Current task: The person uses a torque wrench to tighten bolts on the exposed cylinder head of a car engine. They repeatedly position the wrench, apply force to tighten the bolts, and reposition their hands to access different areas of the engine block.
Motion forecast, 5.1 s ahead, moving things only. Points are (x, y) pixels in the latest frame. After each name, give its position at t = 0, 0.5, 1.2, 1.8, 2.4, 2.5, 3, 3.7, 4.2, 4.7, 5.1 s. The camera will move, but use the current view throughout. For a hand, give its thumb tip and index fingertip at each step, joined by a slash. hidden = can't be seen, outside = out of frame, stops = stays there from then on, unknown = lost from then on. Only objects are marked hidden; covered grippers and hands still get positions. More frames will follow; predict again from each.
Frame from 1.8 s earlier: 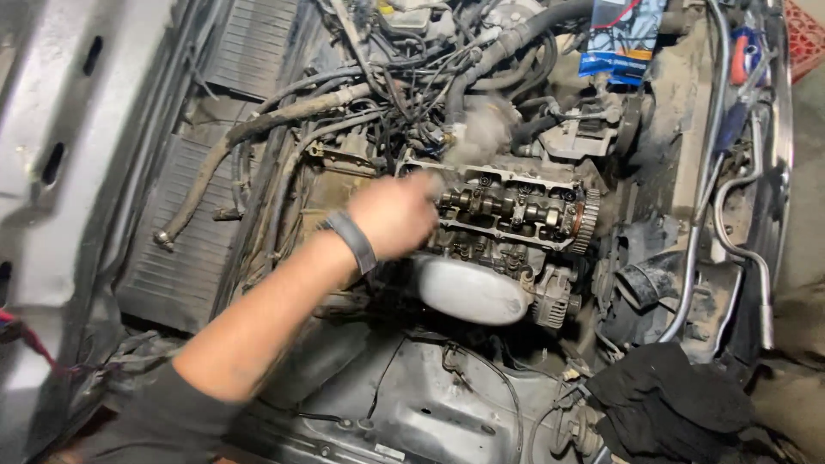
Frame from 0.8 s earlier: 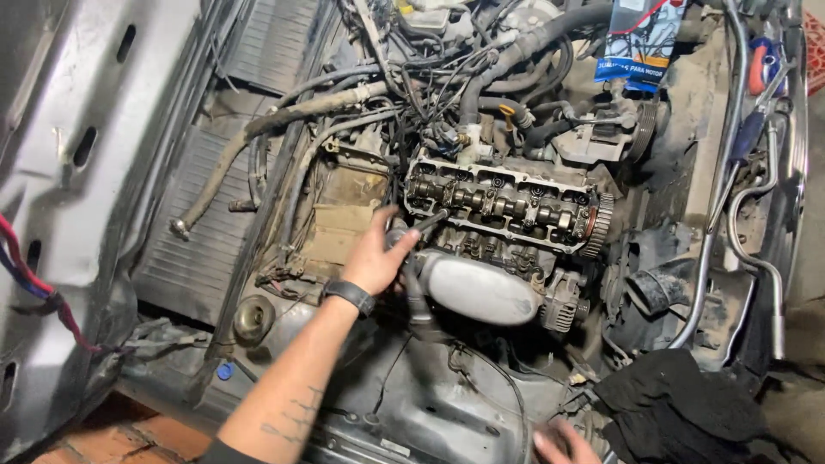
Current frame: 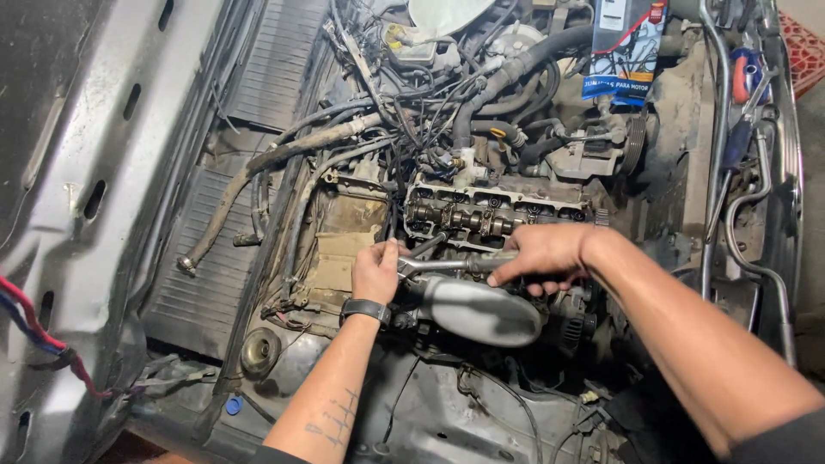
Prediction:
chrome torque wrench with socket extension: (462, 266) (456, 326) (470, 305) (476, 270) (490, 239) (492, 234) (493, 240) (483, 246) (491, 247) (491, 240) (481, 236)
left hand: (395, 242)/(407, 251) (422, 244)/(417, 245) (465, 230)/(452, 236) (480, 199)/(475, 183) (480, 180)/(483, 171) (482, 179)/(483, 168) (494, 185)/(497, 161) (483, 176)/(475, 173) (488, 181)/(482, 183) (480, 185)/(475, 185) (473, 186)/(468, 183)
right hand: (493, 282)/(515, 278) (477, 360)/(491, 352) (474, 344)/(486, 345) (490, 308)/(498, 303) (542, 261)/(551, 253) (544, 260)/(551, 250) (538, 265)/(544, 248) (540, 256)/(549, 240) (543, 257)/(552, 248) (547, 245)/(548, 237) (550, 221)/(555, 229)

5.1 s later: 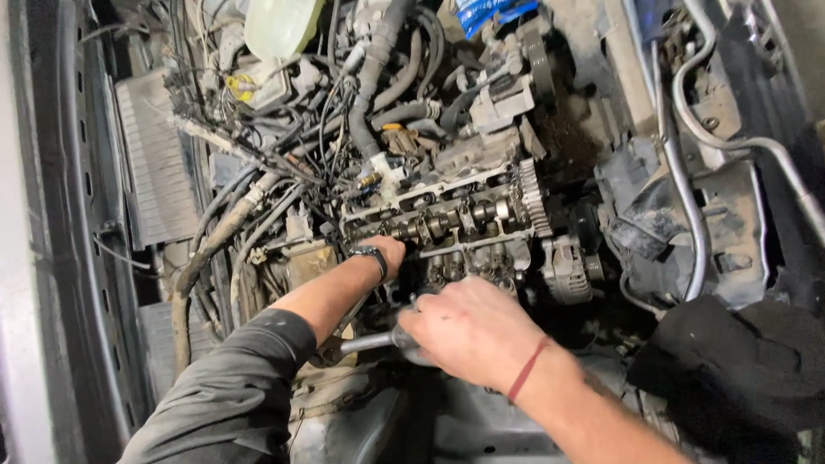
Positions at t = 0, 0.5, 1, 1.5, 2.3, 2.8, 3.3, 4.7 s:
chrome torque wrench with socket extension: (392, 339) (387, 348) (403, 356) (377, 367) (380, 366) (375, 386) (346, 420) outside
left hand: (390, 261)/(386, 258) (395, 266)/(388, 264) (384, 265)/(377, 262) (374, 268)/(367, 256) (372, 275)/(367, 262) (373, 278)/(366, 265) (297, 359)/(311, 354) (270, 450)/(274, 434)
right hand: (418, 328)/(430, 334) (415, 334)/(428, 338) (444, 362)/(442, 349) (422, 380)/(411, 343) (421, 383)/(405, 351) (408, 405)/(401, 370) outside/(376, 431) outside

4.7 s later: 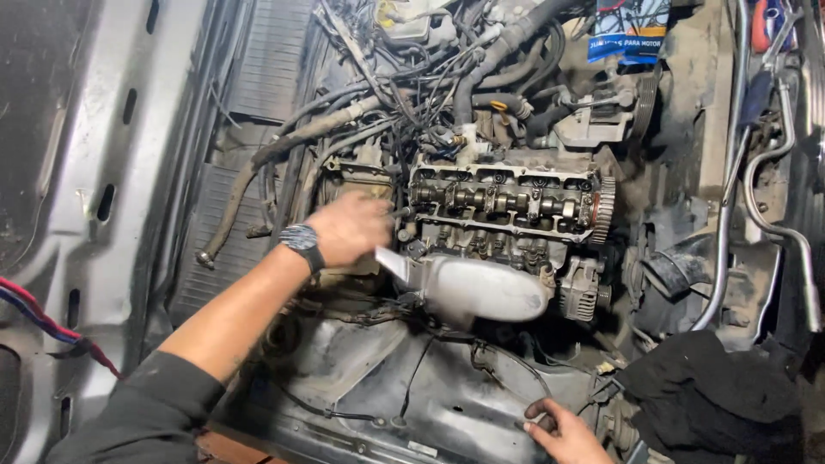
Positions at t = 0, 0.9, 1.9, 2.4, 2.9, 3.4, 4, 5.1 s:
chrome torque wrench with socket extension: (412, 275) (398, 162) (287, 187) (315, 322) (392, 313) (290, 291) (287, 253) (381, 335)
left hand: (368, 238)/(371, 231) (365, 203)/(361, 203) (307, 264)/(326, 251) (321, 289)/(320, 300) (317, 287)/(313, 289) (273, 272)/(318, 321) (315, 255)/(313, 269) (326, 258)/(329, 265)
right hand: (531, 427)/(530, 416) (532, 420)/(530, 415) (511, 440)/(512, 435) (545, 457)/(545, 453) (536, 460)/(539, 456) (539, 456)/(541, 450) (542, 463)/(544, 460) (467, 401)/(464, 387)

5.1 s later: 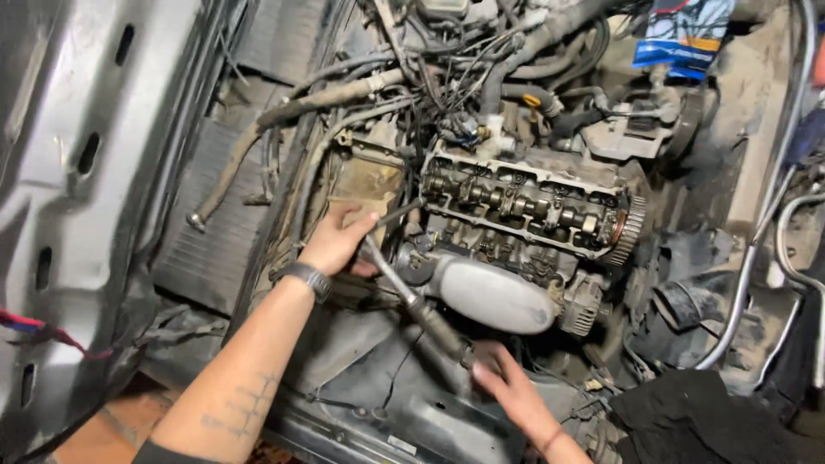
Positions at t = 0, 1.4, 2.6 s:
chrome torque wrench with socket extension: (410, 296) (407, 152) (379, 157)
left hand: (365, 210)/(365, 217) (418, 248)/(412, 251) (371, 234)/(373, 223)
right hand: (487, 373)/(484, 357) (429, 197)/(403, 177) (424, 235)/(424, 230)

